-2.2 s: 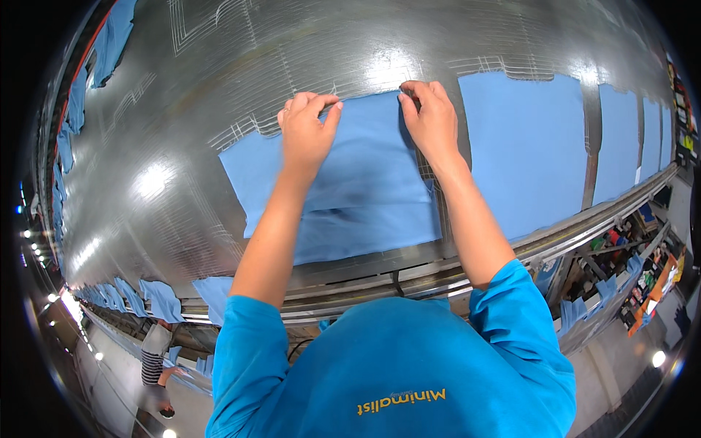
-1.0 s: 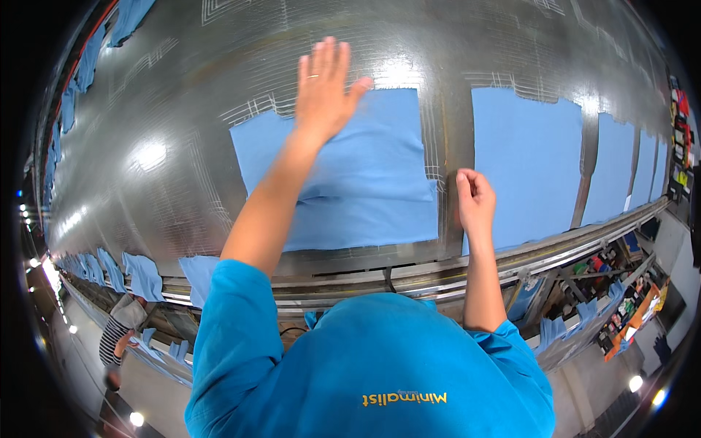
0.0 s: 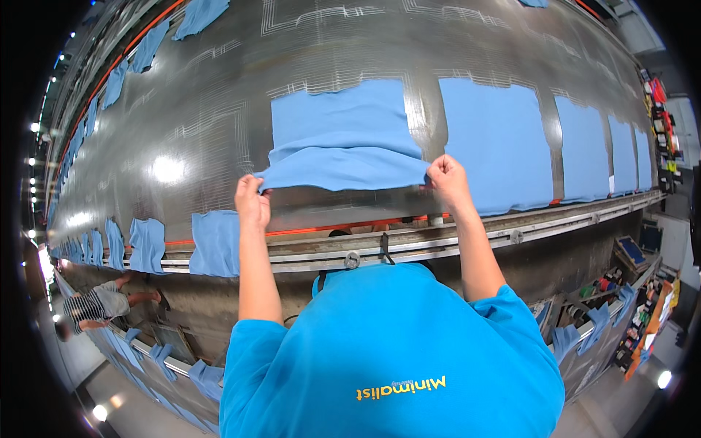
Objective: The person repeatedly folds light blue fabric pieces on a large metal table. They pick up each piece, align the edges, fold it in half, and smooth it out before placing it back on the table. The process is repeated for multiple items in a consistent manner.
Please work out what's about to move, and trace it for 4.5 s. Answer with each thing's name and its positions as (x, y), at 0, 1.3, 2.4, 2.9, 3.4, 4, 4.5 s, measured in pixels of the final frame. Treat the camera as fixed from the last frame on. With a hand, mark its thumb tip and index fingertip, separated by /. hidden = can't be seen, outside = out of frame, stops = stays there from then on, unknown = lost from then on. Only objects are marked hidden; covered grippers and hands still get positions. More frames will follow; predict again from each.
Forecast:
light blue fabric panel: (342, 137) (346, 159) (360, 156) (354, 154) (346, 156) stops
left hand: (257, 177)/(254, 174) (280, 233)/(280, 230) (397, 138)/(404, 114) (406, 190)/(414, 160) (401, 233)/(410, 203) (346, 161)/(347, 133) (338, 113)/(332, 89)
right hand: (429, 166)/(429, 169) (423, 216)/(421, 217) (413, 218)/(411, 217) (417, 222)/(416, 221) (428, 208)/(427, 207) (355, 151)/(353, 126) (348, 120)/(349, 95)

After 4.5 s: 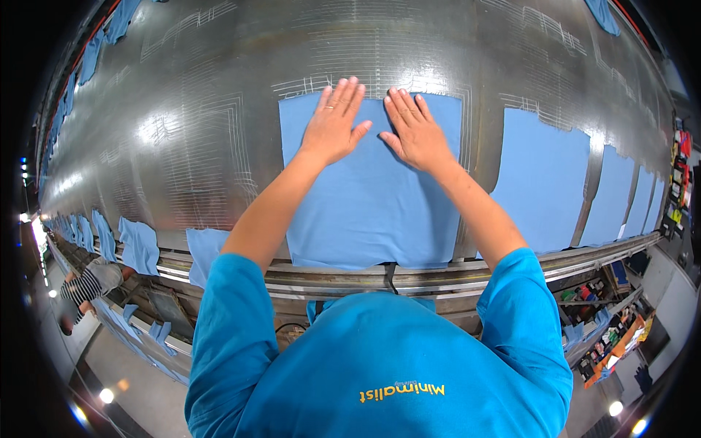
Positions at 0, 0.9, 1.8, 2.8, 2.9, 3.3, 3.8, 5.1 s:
left hand: (369, 123)/(363, 87) (368, 170)/(369, 131) (287, 209)/(280, 207) (291, 209)/(290, 194) (289, 211)/(286, 194) (288, 214)/(281, 196) (297, 253)/(298, 247) (329, 224)/(301, 206)
right hand: (381, 135)/(386, 99) (402, 139)/(413, 106) (371, 157)/(369, 120) (355, 271)/(339, 247) (354, 226)/(345, 196) (290, 211)/(282, 180) (415, 155)/(438, 127) (430, 218)/(431, 216)

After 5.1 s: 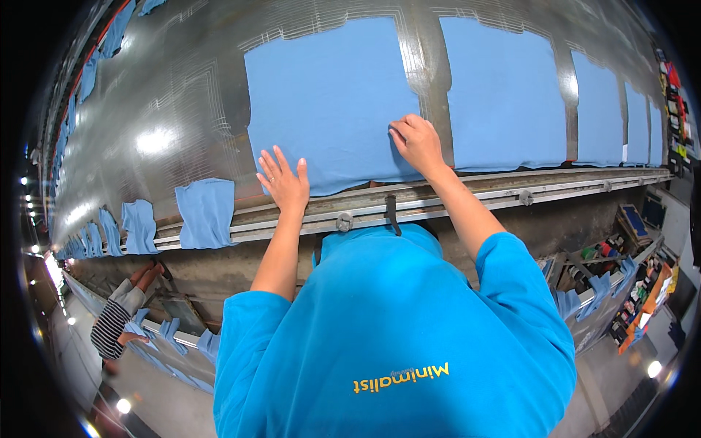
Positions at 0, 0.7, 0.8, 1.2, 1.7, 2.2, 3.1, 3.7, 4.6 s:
light blue fabric panel: (206, 214) (206, 214) (206, 214) (206, 214) (206, 214) (206, 214) (230, 192) (233, 190) (242, 301)
left hand: (302, 161)/(274, 147) (402, 145)/(395, 114) (418, 161)/(415, 131) (376, 139)/(362, 110) (332, 185)/(301, 165) (254, 262)/(253, 253) (208, 260)/(212, 252) (193, 231)/(200, 220) (230, 282)/(234, 278)
right hand: (395, 131)/(394, 128) (490, 164)/(483, 177) (496, 199)/(491, 214) (428, 267)/(432, 263) (413, 225)/(420, 227) (254, 220)/(255, 206) (263, 191)/(272, 192) (274, 170)/(281, 169) (283, 297)/(280, 290)

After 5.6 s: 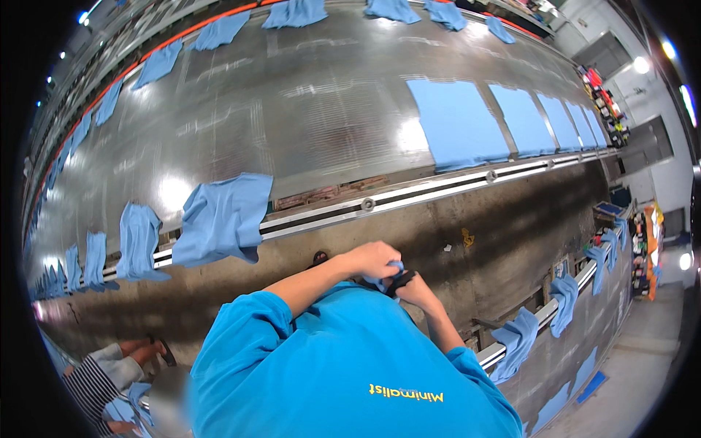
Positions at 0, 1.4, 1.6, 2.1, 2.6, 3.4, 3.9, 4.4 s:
light blue fabric panel: (388, 277) (350, 169) (375, 151) (352, 144) (342, 124) (342, 134) stops
left hand: (396, 270)/(394, 268) (274, 156)/(277, 156) (300, 155)/(306, 156) (282, 138)/(284, 147) (281, 106)/(282, 115) (284, 118)/(285, 128) (283, 123)/(284, 132) (286, 123)/(286, 134)
right hand: (388, 283)/(390, 281) (407, 146)/(400, 152) (432, 128)/(426, 132) (409, 123)/(407, 129) (387, 96)/(386, 100) (387, 106)/(386, 110) stops

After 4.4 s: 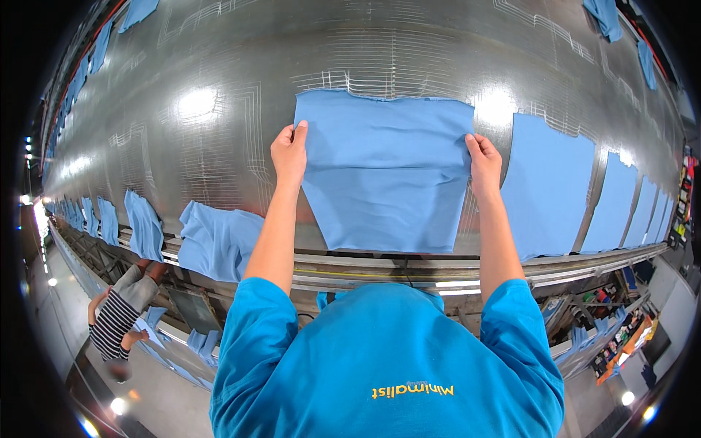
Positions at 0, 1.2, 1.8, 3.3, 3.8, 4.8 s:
left hand: (304, 122)/(305, 135) (385, 128)/(393, 117) (408, 105)/(406, 92) (466, 146)/(469, 111) (359, 149)/(350, 112) (304, 140)/(291, 127)
right hand: (469, 135)/(464, 134) (470, 124)/(467, 124) (465, 120)/(463, 121) (482, 148)/(476, 151) (479, 157)/(473, 160) (348, 104)/(347, 89)

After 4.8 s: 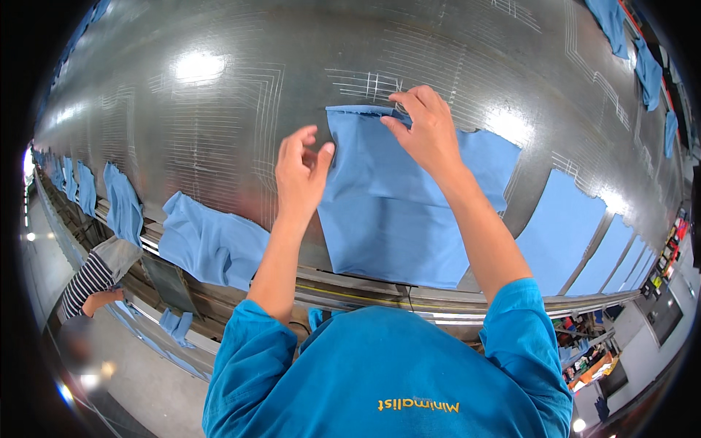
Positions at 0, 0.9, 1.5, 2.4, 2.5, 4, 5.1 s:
light blue fabric panel: (405, 197) (403, 195) (411, 196) (404, 184) (404, 184) (426, 232) (413, 223)
left hand: (327, 148)/(314, 129) (342, 95)/(323, 80) (420, 133)/(365, 93) (322, 221)/(312, 218) (323, 218)/(313, 214) (300, 215)/(311, 208) (288, 251)/(288, 241)
right hand: (390, 118)/(394, 100) (398, 98)/(404, 100) (483, 196)/(481, 200) (446, 257)/(452, 258) (448, 256)/(452, 257) (481, 290)/(479, 281) (475, 295)/(472, 288)

